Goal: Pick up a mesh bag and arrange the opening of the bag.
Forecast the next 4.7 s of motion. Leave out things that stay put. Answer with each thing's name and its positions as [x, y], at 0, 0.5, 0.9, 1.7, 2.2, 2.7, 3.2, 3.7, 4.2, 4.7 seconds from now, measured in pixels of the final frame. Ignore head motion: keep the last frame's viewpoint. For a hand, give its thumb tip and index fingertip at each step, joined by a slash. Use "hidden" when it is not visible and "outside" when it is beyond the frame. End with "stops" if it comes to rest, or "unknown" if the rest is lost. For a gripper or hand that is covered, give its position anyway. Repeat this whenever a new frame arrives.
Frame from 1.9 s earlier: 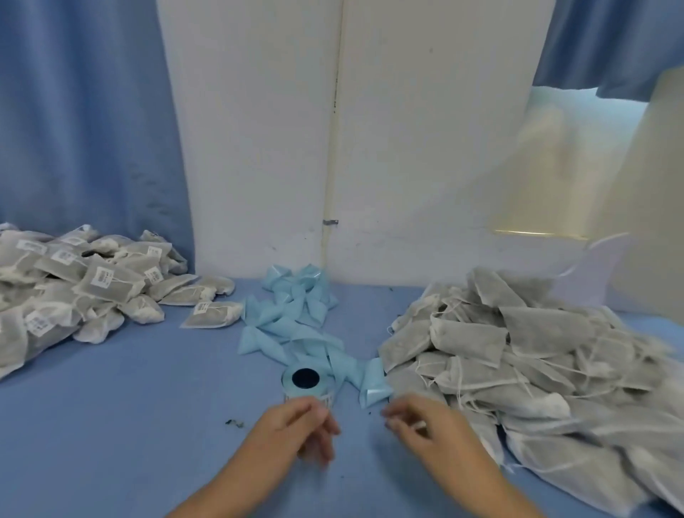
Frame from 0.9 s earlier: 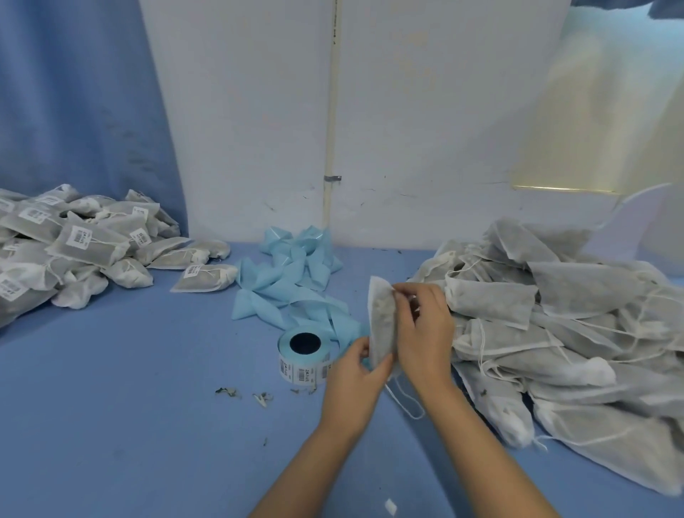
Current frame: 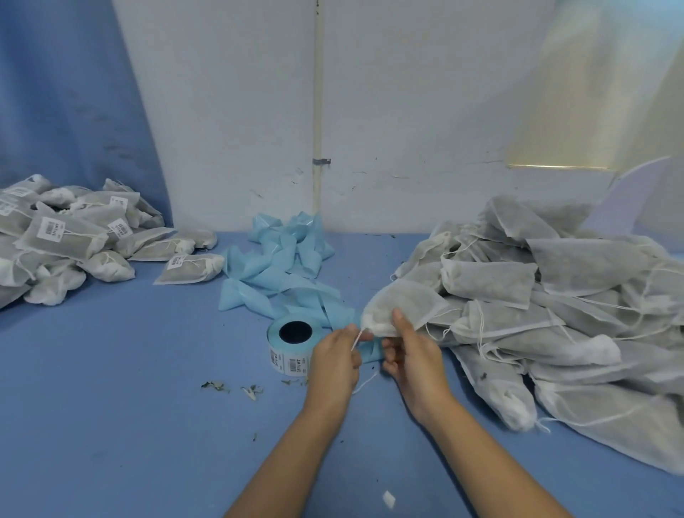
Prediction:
white mesh drawstring bag: [402, 307] [363, 304] [370, 309] [369, 308] [352, 308] [352, 311] [358, 309] [345, 312] [327, 300] [346, 314]
blue roll of barcode labels: [294, 344] [294, 344] [294, 344] [301, 336] [246, 319] [245, 338] stops
left hand: [353, 327]/[370, 339] [360, 343]/[368, 335] [361, 359]/[377, 332] [307, 358]/[304, 343] [264, 329]/[254, 322] [350, 344]/[352, 335] [341, 345]/[344, 349] [342, 342]/[341, 346] [336, 334]/[346, 323] [350, 343]/[355, 351]
right hand: [391, 311]/[384, 329] [365, 339]/[359, 348] [374, 340]/[373, 343] [382, 330]/[378, 333] [339, 332]/[332, 337] [346, 334]/[341, 336] [364, 328]/[359, 329] [365, 337]/[364, 353] [362, 357]/[349, 311] [358, 337]/[350, 322]

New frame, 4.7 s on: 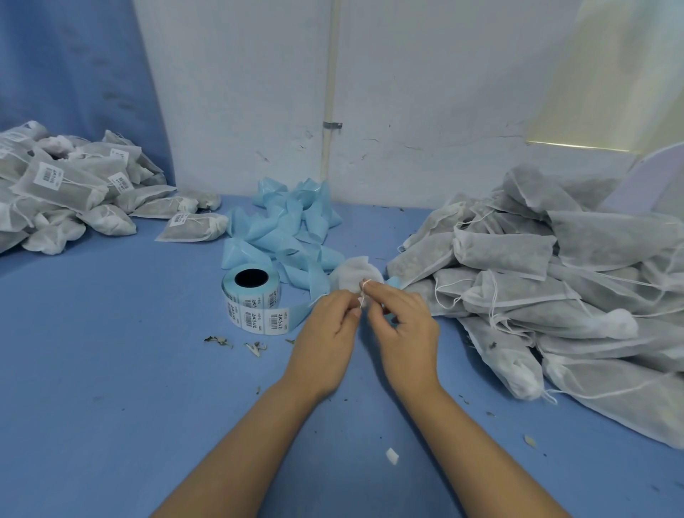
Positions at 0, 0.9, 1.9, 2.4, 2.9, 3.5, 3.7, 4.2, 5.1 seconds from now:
white mesh drawstring bag: [356, 274] [351, 280] [354, 273] [351, 277] [350, 278] [351, 271] [343, 273] [335, 264] [301, 265]
left hand: [358, 306]/[362, 314] [342, 290]/[351, 304] [351, 297]/[359, 305] [345, 301]/[353, 305] [340, 324]/[354, 301] [314, 268]/[333, 242] [298, 264]/[317, 242] [350, 274]/[335, 268] [290, 257]/[292, 249]
right hand: [367, 300]/[359, 284] [349, 305]/[344, 307] [362, 301]/[360, 302] [376, 293]/[373, 292] [367, 303]/[371, 305] [365, 289]/[379, 291] [354, 296]/[362, 296] [353, 293]/[361, 293] [312, 318]/[313, 275]

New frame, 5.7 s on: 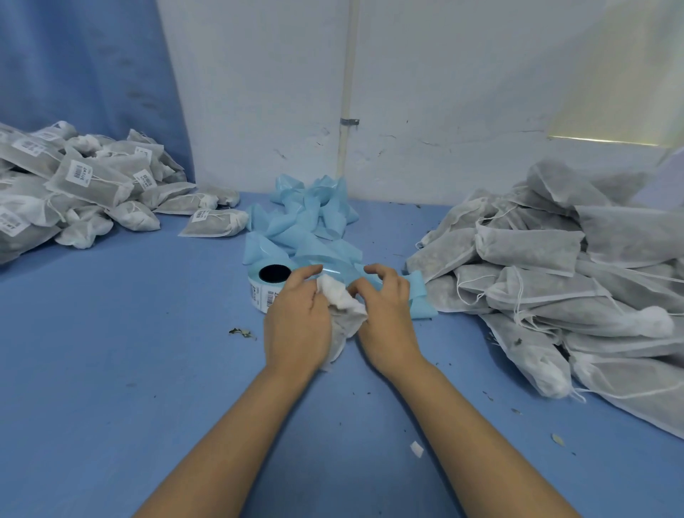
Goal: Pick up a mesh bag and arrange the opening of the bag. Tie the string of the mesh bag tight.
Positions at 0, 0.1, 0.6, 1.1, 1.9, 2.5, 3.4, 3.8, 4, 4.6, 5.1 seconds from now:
white mesh drawstring bag: [341, 315] [334, 319] [334, 326] [336, 326] [351, 293] [310, 261] [355, 269] [366, 269] [369, 266] [156, 214] [156, 214]
white barcode label: hidden hidden [352, 289] [348, 295] [379, 274] [341, 284] [366, 288] [368, 291] [373, 287] [261, 250] [160, 216]
left hand: [309, 290]/[327, 284] [300, 293]/[315, 289] [317, 309]/[337, 320] [316, 309]/[340, 315] [342, 287]/[345, 252] [309, 265]/[297, 253] [361, 287]/[357, 269] [365, 293]/[361, 271] [369, 283]/[364, 272] [337, 253]/[333, 234] [353, 279]/[372, 279]
right hand: [354, 304]/[349, 297] [363, 295]/[359, 294] [364, 296]/[365, 277] [361, 287]/[356, 283] [387, 280]/[398, 263] [340, 287]/[340, 287] [360, 288]/[371, 279] [372, 275]/[363, 271] [378, 273]/[368, 269] [393, 274]/[410, 247] [423, 279]/[432, 262]

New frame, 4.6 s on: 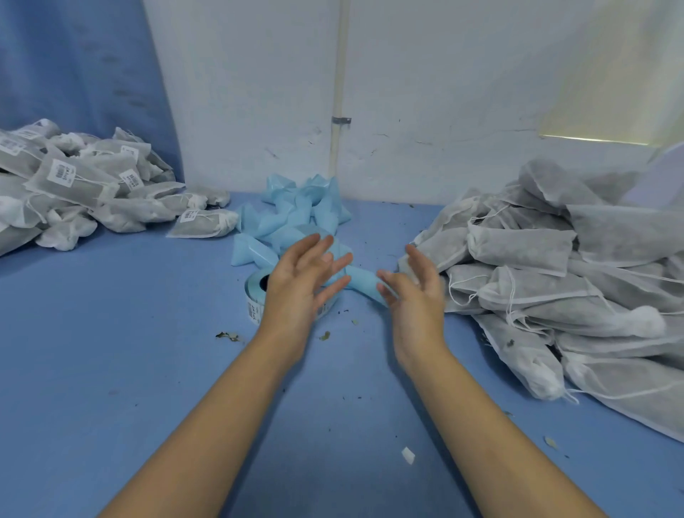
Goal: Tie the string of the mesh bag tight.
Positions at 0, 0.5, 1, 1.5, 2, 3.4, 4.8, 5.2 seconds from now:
white mesh drawstring bag: [438, 249] [433, 253] [376, 239] [388, 276] [420, 261] [381, 265] [380, 267] [375, 265]
white barcode label: [248, 251] [140, 217] stops
left hand: [327, 253]/[323, 235] [343, 280]/[363, 280] [355, 264]/[365, 277] [368, 275]/[361, 278] [372, 294]/[366, 270] [343, 292]/[349, 286] [339, 279]/[347, 287] [351, 297]/[367, 293]
right hand: [384, 275]/[401, 247] [415, 279]/[425, 262] [404, 271]/[392, 253] [380, 300]/[403, 246] [417, 264]/[399, 277] [386, 291]/[381, 262] [386, 303]/[385, 261] [385, 294]/[392, 261]

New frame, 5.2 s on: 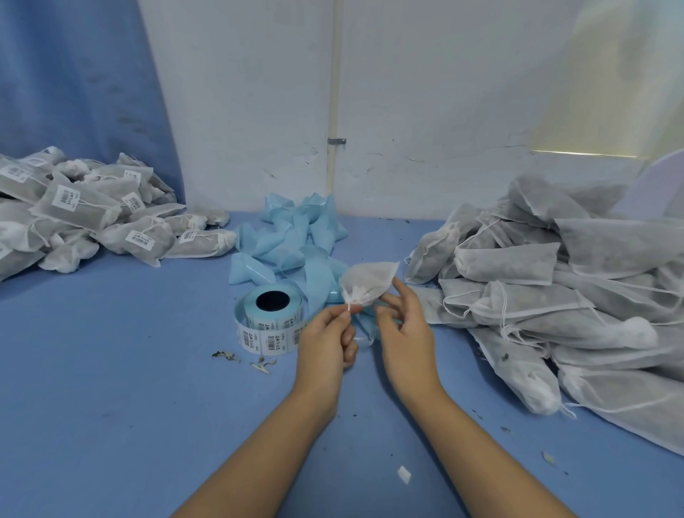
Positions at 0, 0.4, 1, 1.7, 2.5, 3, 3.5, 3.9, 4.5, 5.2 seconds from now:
white mesh drawstring bag: [368, 282] [362, 282] [346, 277] [342, 278] [345, 279] [355, 285] [361, 283] [354, 273] [345, 266] [354, 287]
left hand: [346, 314]/[362, 309] [334, 316]/[349, 302] [321, 312]/[336, 298] [316, 314]/[330, 298] [326, 316]/[343, 300] [346, 336]/[361, 311] [352, 318]/[352, 326] [362, 320]/[364, 328] [349, 300]/[361, 305] [365, 315]/[370, 323]
right hand: [379, 310]/[386, 277] [364, 339]/[346, 322] [379, 311]/[373, 311] [359, 318]/[359, 319] [366, 310]/[360, 315] [362, 311]/[360, 310] [384, 306]/[374, 310] [375, 316]/[370, 309] [371, 331]/[356, 284] [378, 305]/[371, 289]

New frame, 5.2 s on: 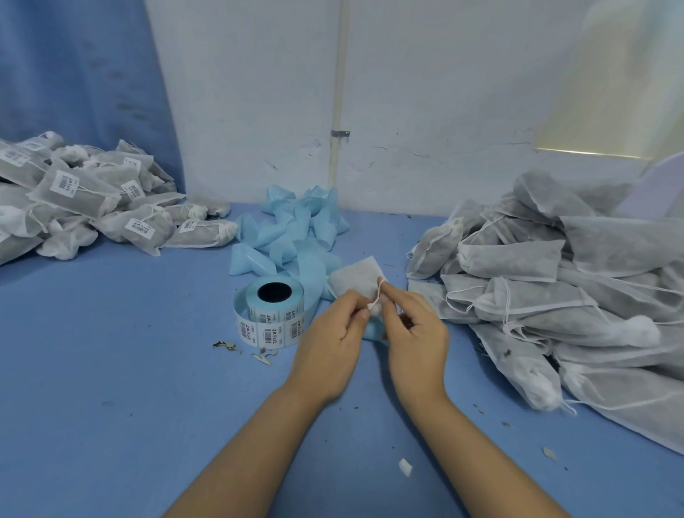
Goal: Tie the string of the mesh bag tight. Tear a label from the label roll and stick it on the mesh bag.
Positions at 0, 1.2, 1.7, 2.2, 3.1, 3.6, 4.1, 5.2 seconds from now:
white mesh drawstring bag: [358, 280] [369, 280] [368, 280] [365, 281] [353, 278] [356, 271] [354, 261] [305, 268]
left hand: [369, 308]/[373, 316] [351, 294]/[360, 300] [348, 296]/[355, 303] [342, 293]/[348, 298] [343, 292]/[343, 276] [319, 272]/[332, 240] [328, 283]/[306, 227] [296, 262]/[289, 242]
right hand: [381, 298]/[375, 282] [361, 306]/[360, 306] [363, 300]/[358, 301] [369, 301]/[366, 302] [382, 295]/[396, 297] [372, 292]/[385, 293] [365, 283]/[375, 286] [320, 324]/[319, 289]

